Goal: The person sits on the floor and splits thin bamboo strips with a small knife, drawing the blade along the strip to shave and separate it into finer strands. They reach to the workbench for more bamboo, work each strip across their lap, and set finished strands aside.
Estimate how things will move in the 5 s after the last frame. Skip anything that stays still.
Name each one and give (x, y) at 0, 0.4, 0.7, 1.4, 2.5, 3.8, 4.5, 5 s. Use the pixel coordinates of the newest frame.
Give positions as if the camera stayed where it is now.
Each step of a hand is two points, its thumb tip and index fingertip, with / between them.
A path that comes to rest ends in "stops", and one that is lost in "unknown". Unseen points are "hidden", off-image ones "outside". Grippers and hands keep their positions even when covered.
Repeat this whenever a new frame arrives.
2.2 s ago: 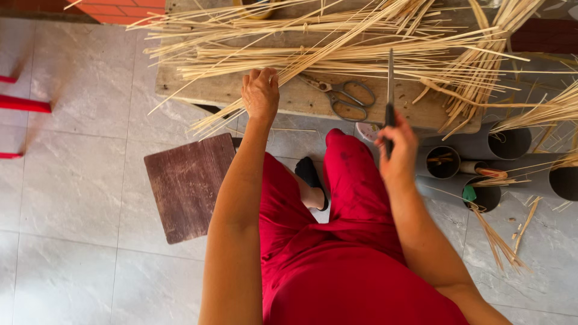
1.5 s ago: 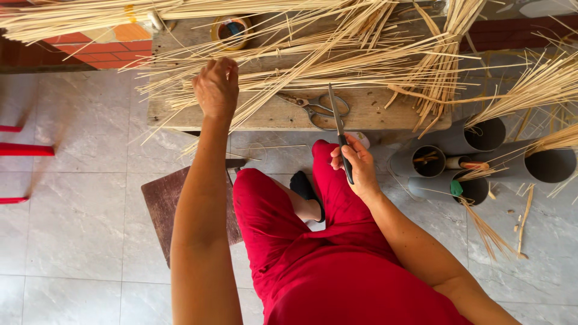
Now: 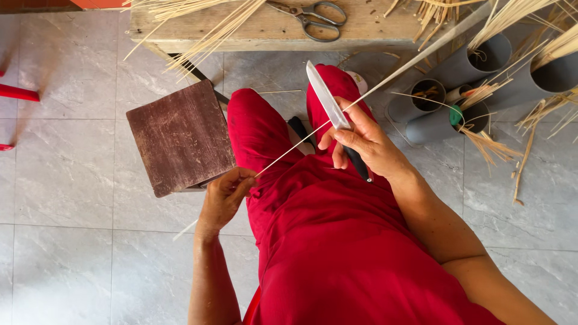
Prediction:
black-handled knife: (340, 122) (322, 149) (341, 137) (441, 87) (390, 106) (402, 104) (322, 155) (394, 105)
thin bamboo strip: (330, 121) (333, 126) (343, 124) (297, 149) (309, 144) (297, 149) (319, 134) (288, 149)
left hand: (253, 177)/(257, 175) (299, 160)/(304, 151) (289, 169)/(294, 164) (253, 182)/(258, 176) (270, 175)/(274, 171) (262, 175)/(268, 170) (288, 165)/(292, 161) (258, 170)/(263, 164)
right hand: (340, 132)/(329, 99) (324, 160)/(308, 131) (347, 146)/(329, 117) (444, 96)/(441, 57) (391, 114)/(386, 81) (404, 107)/(402, 75) (322, 157)/(308, 133) (395, 105)/(391, 81)

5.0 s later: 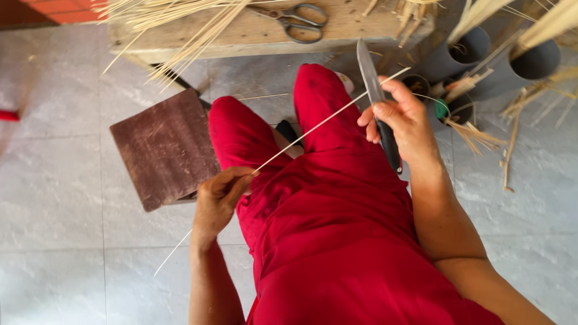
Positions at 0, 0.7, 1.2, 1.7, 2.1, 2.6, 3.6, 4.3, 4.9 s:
black-handled knife: (378, 105) (303, 160) (370, 111) (377, 116) (325, 153) (339, 139) (314, 155) (418, 85) (353, 117)
thin bamboo strip: (277, 155) (295, 141) (271, 154) (276, 140) (304, 138) (300, 142) (295, 145) (257, 148) (305, 123)
left hand: (249, 178)/(253, 172) (264, 172)/(268, 167) (242, 177)/(245, 169) (249, 168)/(251, 160) (264, 172)/(267, 167) (270, 171)/(272, 168) (278, 162)/(280, 159) (253, 152)/(255, 152) (266, 158)/(267, 158)
right hand: (379, 105)/(374, 82) (303, 161)/(284, 140) (371, 110)/(367, 84) (379, 119)/(365, 101) (320, 153)/(307, 130) (334, 137)/(324, 117) (311, 156)/(299, 134) (411, 75)/(413, 60) (345, 110)/(338, 90)

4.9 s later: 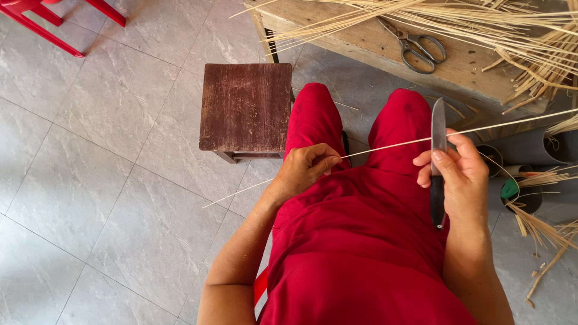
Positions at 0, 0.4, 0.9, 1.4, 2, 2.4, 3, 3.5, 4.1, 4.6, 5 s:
black-handled knife: (438, 162) (403, 172) (521, 164) (388, 179) (400, 167) (475, 151) (390, 179) (386, 180) (476, 166) (390, 178) (383, 181)
thin bamboo strip: (390, 146) (412, 145) (405, 152) (398, 146) (380, 143) (375, 140) (420, 144) (406, 153) (442, 150) (393, 153) (407, 153)
left hand: (338, 160)/(337, 160) (345, 162)/(347, 162) (314, 162)/(316, 162) (343, 171)/(348, 166) (352, 154)/(354, 150) (333, 148)/(335, 146) (357, 167)/(364, 161) (353, 170)/(354, 169) (332, 168)/(332, 168) (351, 175)/(355, 171) (351, 170)/(353, 171)
right hand: (435, 153)/(436, 132) (399, 162)/(394, 147) (527, 153)/(534, 134) (384, 174)/(381, 151) (396, 154)/(389, 136) (474, 138)/(468, 130) (387, 174)/(381, 153) (382, 177)/(377, 160) (477, 154)/(477, 136) (387, 173)/(383, 153) (382, 176)/(377, 159)

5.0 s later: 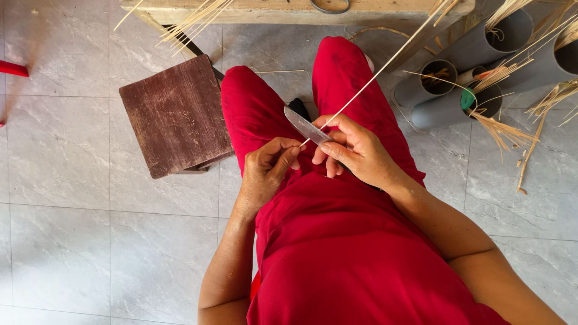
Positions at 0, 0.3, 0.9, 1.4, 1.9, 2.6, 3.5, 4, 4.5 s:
black-handled knife: (331, 146) (358, 124) (345, 140) (326, 149) (378, 109) (340, 134) (351, 124) (349, 124) (321, 147)
thin bamboo strip: (343, 108) (371, 92) (330, 110) (368, 93) (374, 87) (396, 76) (384, 67) (383, 69) (371, 76)
left hand: (295, 149)/(299, 148) (284, 151)/(288, 151) (288, 151)/(294, 148) (288, 150)/(291, 149) (267, 155)/(269, 154) (286, 145)/(289, 142) (296, 149)/(295, 143) stops
right hand: (327, 143)/(317, 126) (355, 121)/(347, 105) (341, 140)/(330, 111) (322, 148)/(310, 129) (375, 102)/(369, 83) (335, 130)/(326, 108) (347, 119)/(339, 99) (345, 119)/(337, 101) (317, 146)/(308, 134)

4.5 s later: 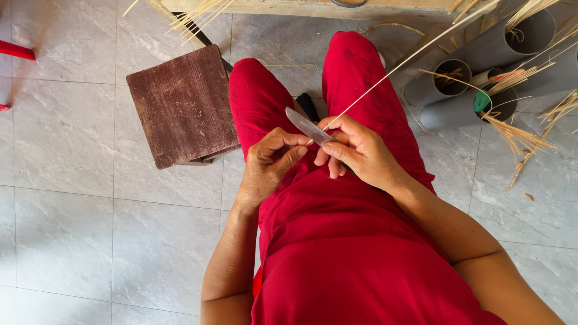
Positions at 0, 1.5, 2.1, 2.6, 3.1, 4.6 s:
black-handled knife: (332, 145) (386, 102) (374, 109) (332, 120) (361, 103) (348, 119)
thin bamboo strip: (388, 75) (387, 80) (364, 89) (375, 40) (399, 48) (373, 72)
left hand: (303, 149)/(306, 142) (278, 160)/(281, 156) (259, 163)/(262, 159) (292, 145)/(295, 126) (271, 148)/(279, 143) (268, 152)/(277, 149)
right hand: (328, 144)/(319, 131) (383, 95)/(378, 83) (371, 101)/(366, 89) (328, 120)/(322, 105) (357, 98)/(353, 81) (344, 110)/(337, 97)

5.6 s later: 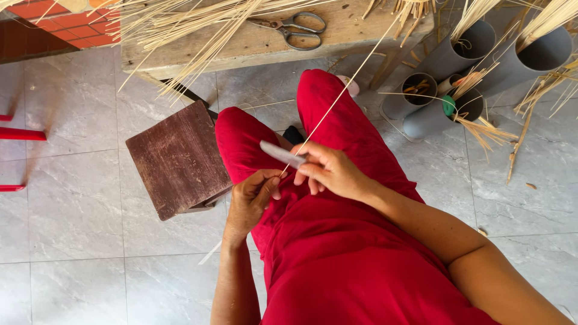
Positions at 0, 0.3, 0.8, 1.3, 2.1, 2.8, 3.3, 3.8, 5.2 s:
black-handled knife: (307, 166) (361, 123) (322, 156) (393, 105) (427, 95) (363, 126) (401, 120) (335, 160) (365, 129)
thin bamboo strip: (302, 147) (313, 142) (301, 151) (282, 164) (258, 172) (323, 133) (282, 138) (338, 118) (343, 124)
left hand: (277, 179)/(282, 174) (261, 192)/(267, 190) (282, 180)/(288, 176) (259, 189)/(264, 184) (246, 190)/(251, 185) (265, 184)/(269, 183) (259, 175)/(267, 169) (287, 181)/(294, 179) (298, 115)/(292, 101)
right hand: (303, 166)/(293, 154) (353, 115)/(347, 102) (317, 151)/(307, 141) (387, 93)/(385, 74) (425, 79)/(424, 60) (360, 121)/(353, 106) (397, 113)/(387, 99) (327, 154)/(315, 140) (361, 118)/(352, 109)

